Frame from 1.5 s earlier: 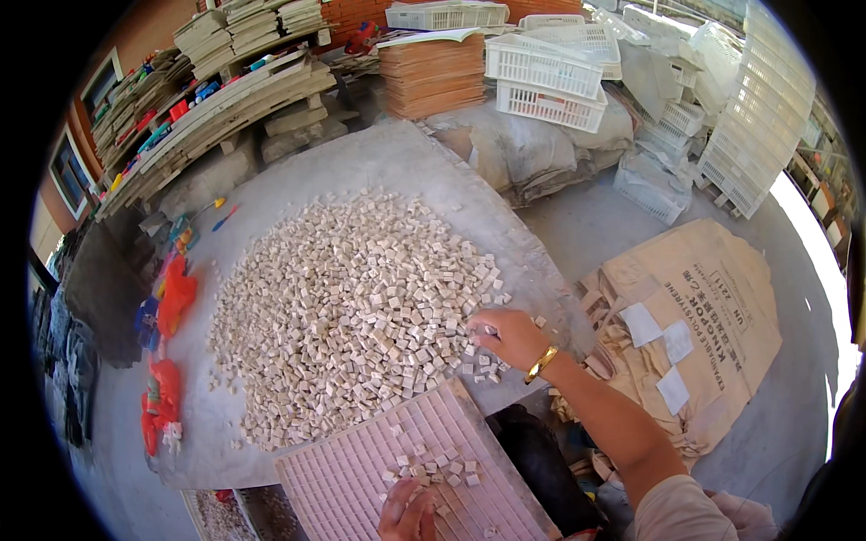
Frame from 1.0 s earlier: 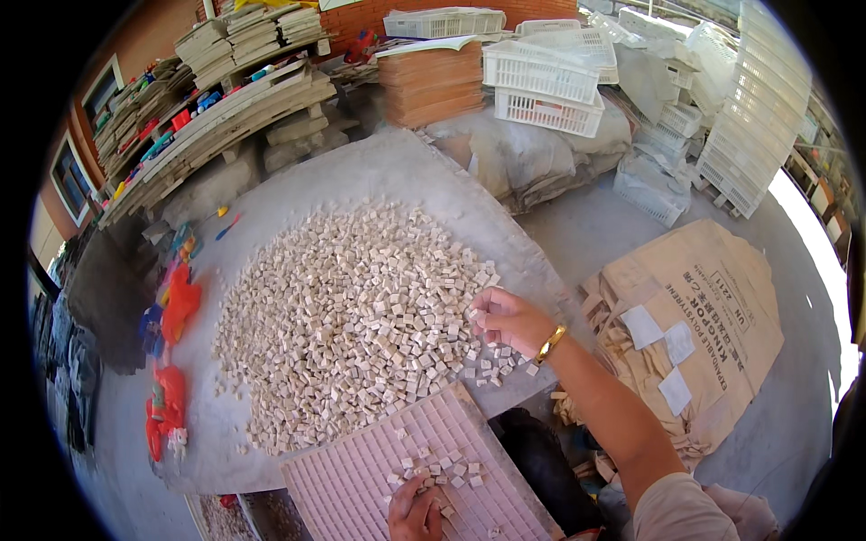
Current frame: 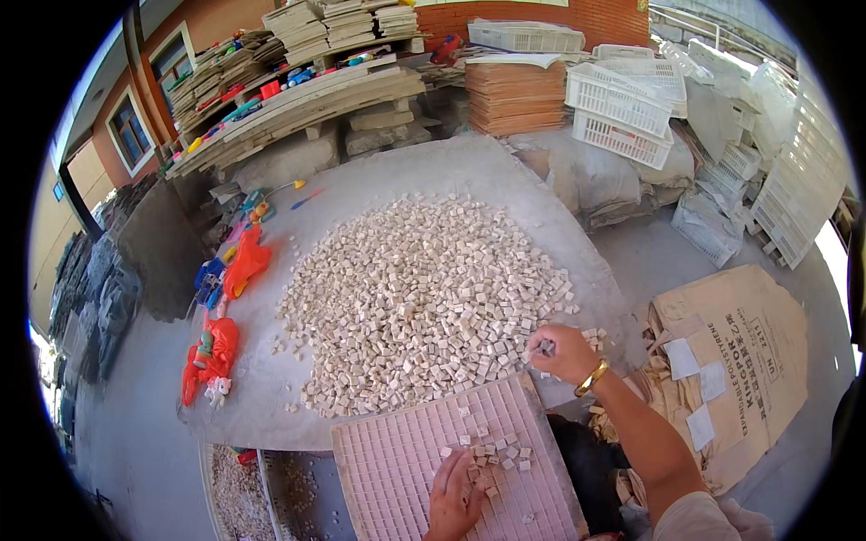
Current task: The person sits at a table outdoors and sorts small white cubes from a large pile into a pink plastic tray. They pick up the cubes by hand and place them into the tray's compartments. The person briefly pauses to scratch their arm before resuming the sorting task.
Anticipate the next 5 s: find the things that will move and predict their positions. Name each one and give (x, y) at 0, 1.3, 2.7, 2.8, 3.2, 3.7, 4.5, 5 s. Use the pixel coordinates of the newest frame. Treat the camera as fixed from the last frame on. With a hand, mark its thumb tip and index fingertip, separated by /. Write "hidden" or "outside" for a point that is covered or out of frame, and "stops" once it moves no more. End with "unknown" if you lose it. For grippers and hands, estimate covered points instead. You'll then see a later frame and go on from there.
handful of small white cubes: (545, 346) (558, 324) (536, 365) (532, 365) (540, 358) hidden hidden hidden
left hand: (482, 479)/(476, 457) (475, 483)/(453, 454) (471, 481)/(455, 455) (470, 480)/(456, 454) (465, 479)/(455, 454) (450, 481)/(443, 449) (457, 462)/(439, 436) (459, 477)/(437, 447)
right hand: (532, 357)/(536, 351) (554, 331)/(550, 320) (533, 371)/(534, 363) (530, 374)/(535, 367) (536, 362)/(533, 365) (441, 485)/(439, 473) (658, 441)/(661, 442) (690, 358)/(693, 351)

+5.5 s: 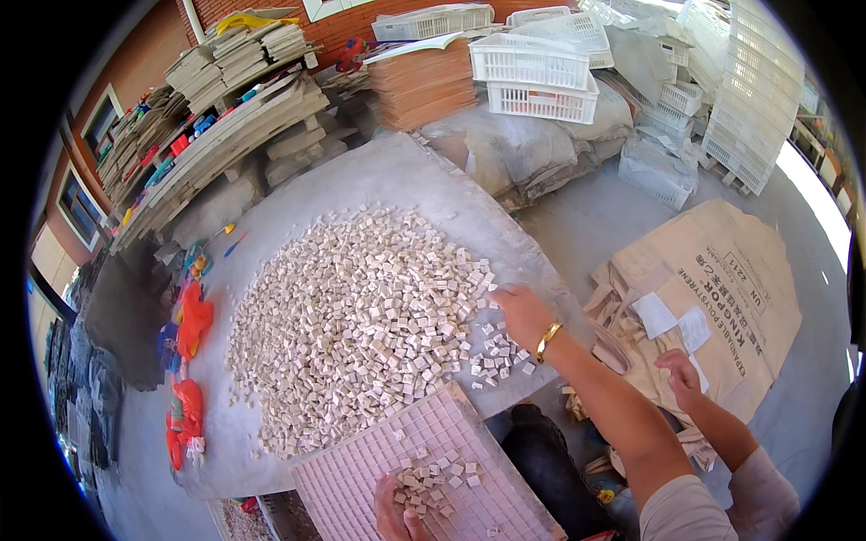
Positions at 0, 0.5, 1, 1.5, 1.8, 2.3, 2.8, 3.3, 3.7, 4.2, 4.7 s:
small white cube: hidden hidden (495, 287) (507, 274) (508, 284) (503, 285) hidden hidden hidden hidden hidden
right hand: (506, 311)/(491, 296) (508, 286)/(489, 281) (501, 289)/(497, 282) (506, 266)/(502, 268) (495, 298)/(501, 288) (504, 277)/(497, 283) (472, 291)/(477, 288) (480, 311)/(478, 303) (493, 313)/(493, 308) (483, 319)/(484, 312) (432, 399)/(435, 393)

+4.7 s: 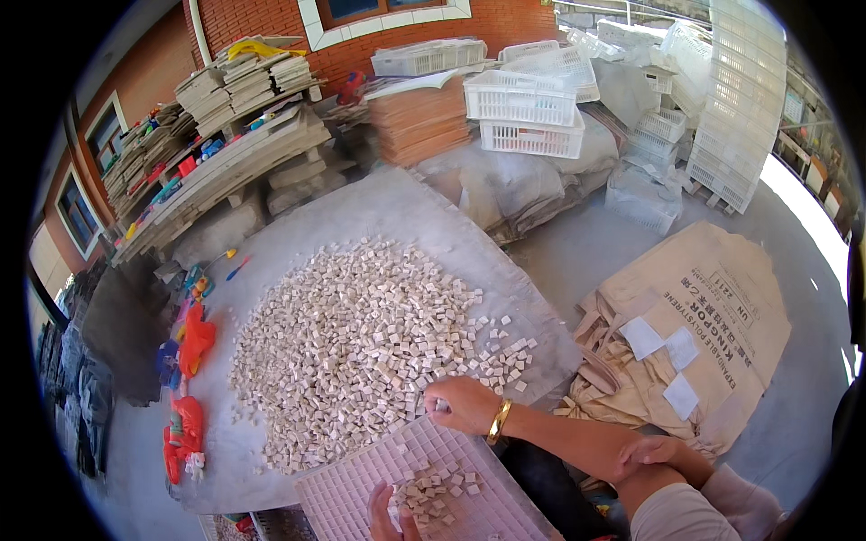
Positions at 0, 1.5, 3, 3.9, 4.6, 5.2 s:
handful of small white cubes: (441, 404) hidden (466, 394) hidden hidden hidden
right hand: (433, 416)/(436, 410) (495, 346)/(491, 349) (465, 398)/(461, 392) (513, 319)/(505, 312) (497, 338)/(495, 336) (492, 347)/(489, 342)

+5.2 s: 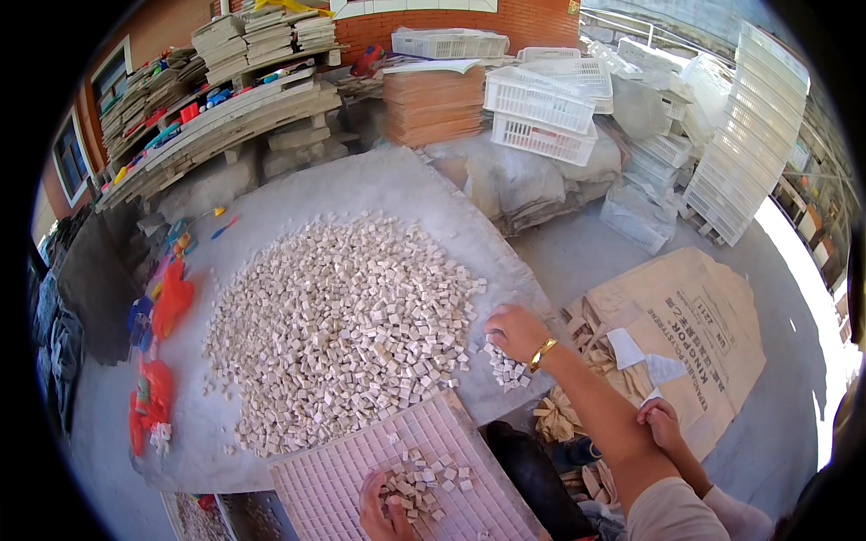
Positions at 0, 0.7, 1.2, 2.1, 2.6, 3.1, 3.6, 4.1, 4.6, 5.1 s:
pink plastic grid tray: (405, 484) (405, 484) (405, 484) (405, 484) (407, 505) (411, 495) (428, 476) stops
left hand: (399, 495)/(383, 473) (396, 495)/(384, 473) (397, 495)/(383, 472) (320, 533)/(324, 517) (310, 540)/(303, 526) (317, 533)/(301, 516) (375, 533)/(341, 504) (401, 535)/(376, 512) (400, 536)/(378, 517) (399, 536)/(386, 519)
right hand: (491, 339)/(489, 333) (458, 367)/(451, 357) (496, 344)/(492, 337) (441, 427)/(429, 419) (455, 434)/(446, 414) (486, 469)/(483, 445) (467, 474)/(471, 442) (566, 438)/(581, 422) (565, 457)/(581, 432) (567, 459)/(587, 430)

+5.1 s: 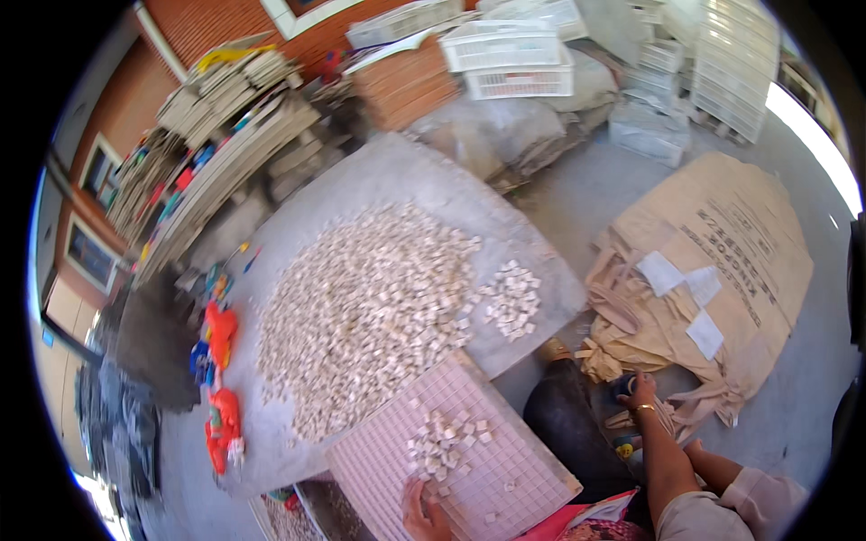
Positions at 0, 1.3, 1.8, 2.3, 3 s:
dark blue bottle with yellow ring: (624, 390) (628, 385) (625, 388) (606, 359) (571, 327)
left hand: (438, 497)/(426, 482) (433, 523)/(409, 500) (464, 493)/(440, 469) (462, 486)/(437, 463) (488, 469)/(472, 451)
right hand: (619, 400)/(636, 367) (611, 377)/(629, 358) (612, 400)/(629, 374) (594, 373)/(610, 344) (561, 343)/(568, 313)

